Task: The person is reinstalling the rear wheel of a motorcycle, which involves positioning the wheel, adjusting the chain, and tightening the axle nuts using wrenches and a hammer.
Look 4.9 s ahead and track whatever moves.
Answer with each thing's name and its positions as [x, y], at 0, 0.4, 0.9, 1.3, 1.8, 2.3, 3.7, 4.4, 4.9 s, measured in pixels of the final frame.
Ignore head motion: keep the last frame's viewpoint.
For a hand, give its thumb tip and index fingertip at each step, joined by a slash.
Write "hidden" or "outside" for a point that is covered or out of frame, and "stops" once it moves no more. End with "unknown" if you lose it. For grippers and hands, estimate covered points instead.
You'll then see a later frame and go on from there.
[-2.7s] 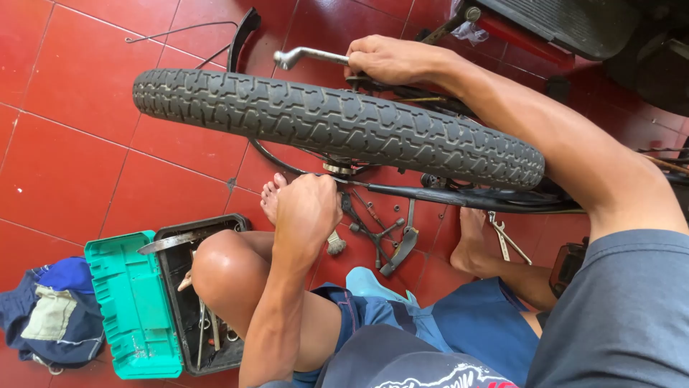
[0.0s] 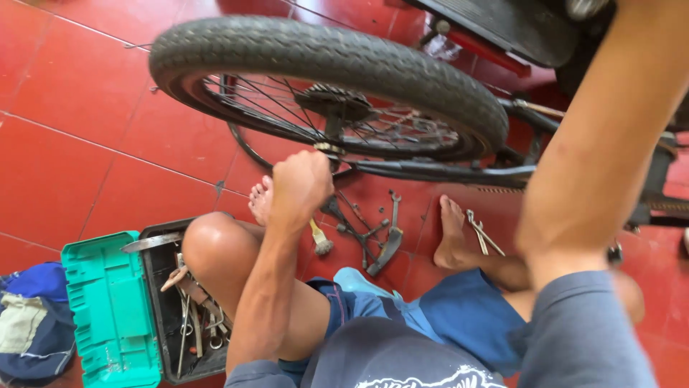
silver offset ring wrench: hidden [520, 303] [378, 212] [354, 233] [396, 217] [377, 212] [384, 212] [389, 221] [400, 231]
left hand: [322, 176]/[316, 182] [319, 179]/[309, 178] [344, 192]/[329, 171] [352, 191]/[344, 162] [373, 226]/[364, 223] [384, 208]/[380, 202] [317, 159]/[329, 167] [316, 156]/[325, 163] [308, 158]/[324, 167]
right hand: outside [438, 294]/[426, 288] [373, 210]/[373, 223] [349, 237]/[352, 228] [386, 204]/[381, 208] [373, 213]/[376, 208] [380, 211]/[379, 212] [389, 206]/[380, 217] [401, 225]/[401, 226]

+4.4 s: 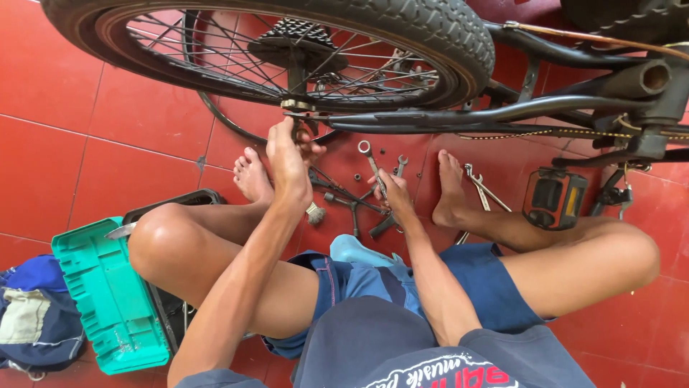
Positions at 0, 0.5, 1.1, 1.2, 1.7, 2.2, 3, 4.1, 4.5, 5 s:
silver offset ring wrench: [381, 184] [396, 193] [406, 201] [410, 200] [412, 200] [409, 205] [410, 203] [399, 186] [392, 191] [387, 189]
left hand: [286, 120]/[299, 128] [278, 124]/[298, 132] [386, 190]/[389, 187] [386, 201]/[388, 194] [381, 196]/[387, 190] [361, 183]/[365, 178] [361, 216]/[357, 217] [375, 192]/[381, 204] [371, 214]/[370, 209] [374, 215]/[369, 207]
right hand: [379, 169]/[371, 181] [396, 187]/[397, 188] [404, 201]/[408, 196] [408, 202]/[411, 197] [397, 189]/[407, 185] [388, 192]/[400, 193] [384, 199]/[393, 199] [403, 177]/[404, 177] [393, 184]/[396, 187] [394, 184]/[398, 187]

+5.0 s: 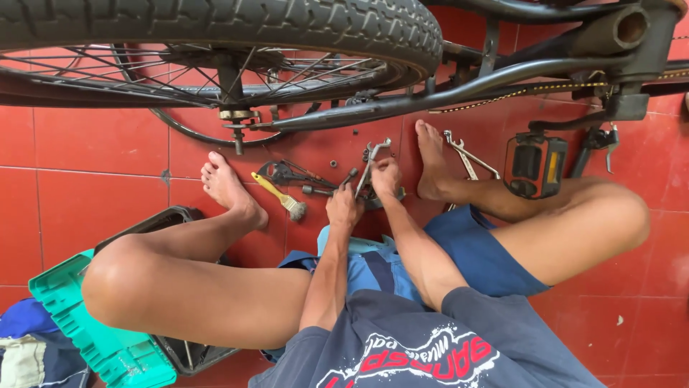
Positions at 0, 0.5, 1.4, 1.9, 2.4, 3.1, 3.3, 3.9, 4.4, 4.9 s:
silver offset ring wrench: [367, 170] [346, 182] stops
long silver offset ring wrench: [476, 158] [473, 156] [386, 160] [287, 207] [261, 180] [262, 171] [258, 171] [269, 178] [272, 191] [290, 188]
left hand: [358, 200]/[351, 191] [413, 175]/[407, 159] [338, 155]/[338, 150] [243, 189]/[233, 173] [239, 154]/[215, 146] [235, 148]/[218, 140] [228, 152]/[220, 141] [224, 151]/[222, 140] [226, 159]/[214, 145] [226, 168]/[210, 145]
right hand: [374, 163]/[378, 165] [463, 137]/[464, 137] [357, 154]/[355, 148] [276, 205]/[271, 198] [257, 177]/[251, 170] [255, 166]/[255, 162] [254, 163]/[255, 159] [252, 178]/[250, 177] [272, 194]/[258, 180] [284, 200]/[279, 189]

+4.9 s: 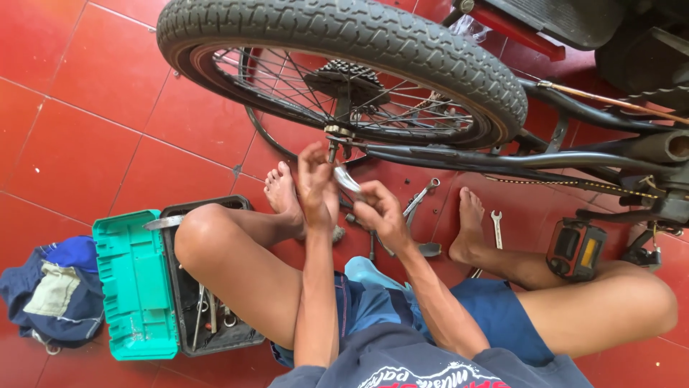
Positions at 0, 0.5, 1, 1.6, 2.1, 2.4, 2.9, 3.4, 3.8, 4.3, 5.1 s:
long silver offset ring wrench: [364, 197] [409, 214] [366, 202] [386, 190] [389, 181] [398, 182] [407, 171] [398, 180] [394, 156] [366, 192] [448, 229]
left hand: [326, 163]/[317, 144] [358, 180]/[360, 176] [331, 165]/[318, 155] [345, 153]/[329, 143] [329, 151]/[329, 147] [327, 145]/[329, 143] [323, 143]/[331, 145] [321, 142]/[330, 143] [320, 150]/[329, 144] [330, 161]/[327, 145] [334, 144]/[335, 143]
right hand: [357, 205]/[355, 196] [460, 217]/[438, 226] [373, 214]/[368, 199] [394, 193]/[380, 186] [397, 184]/[393, 175] [402, 190]/[402, 175] [416, 178]/[423, 172] [407, 187]/[413, 181] [409, 152]/[407, 146] [379, 202]/[378, 214] [451, 224]/[457, 235]

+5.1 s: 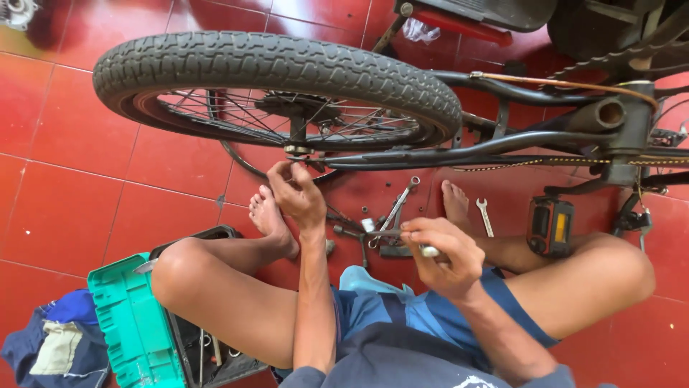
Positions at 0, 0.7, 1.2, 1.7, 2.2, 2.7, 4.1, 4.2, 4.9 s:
long silver offset ring wrench: [398, 234] [412, 200] [403, 226] [384, 246] [335, 215] [323, 203] [357, 185] [352, 196] [313, 206]
left hand: [292, 165]/[294, 164] [289, 159]/[307, 177] [297, 166]/[294, 164] [289, 162]/[312, 178] [265, 184]/[280, 175] [290, 180]/[282, 167] [271, 176]/[291, 165] [274, 176]/[293, 165] [277, 180]/[285, 165]
right hand: [401, 229]/[407, 239] [407, 197]/[421, 189] [407, 218]/[414, 204] [402, 261]/[399, 251] [339, 219]/[334, 221] [328, 204]/[326, 204] [340, 188]/[344, 185] [342, 199]/[347, 194] [322, 206]/[313, 196]

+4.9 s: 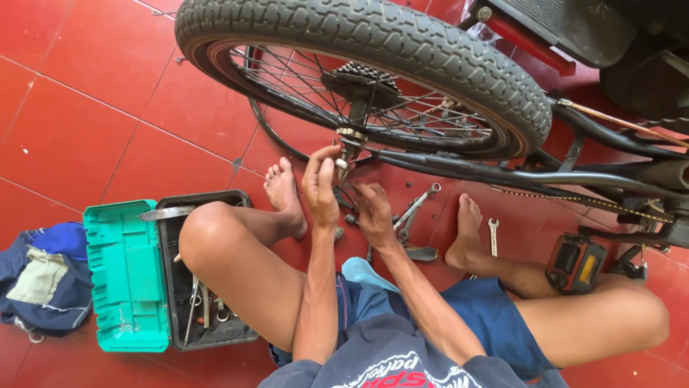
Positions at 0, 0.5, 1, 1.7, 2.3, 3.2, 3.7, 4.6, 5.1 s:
long silver offset ring wrench: [355, 194] [352, 185] [355, 184] [406, 194] [346, 194] [352, 181] [411, 183] [357, 190] [347, 188]
thin black metal rod: hidden hidden hidden hidden hidden [334, 83] [331, 97] [314, 85] [319, 92]
left hand: [331, 160]/[341, 146] [348, 161]/[336, 143] [347, 159]/[332, 149] [337, 157]/[341, 155] [349, 169]/[331, 162] [339, 85]/[319, 64] [339, 73]/[337, 83] [347, 92]/[336, 75] [352, 96]/[336, 74]
right hand: [358, 195]/[353, 183] [341, 186]/[344, 174] [347, 189]/[351, 178] [394, 196]/[386, 182] [334, 199]/[336, 190] [350, 185]/[353, 179] [416, 184]/[433, 199] [353, 191]/[350, 193] [342, 193]/[341, 192]

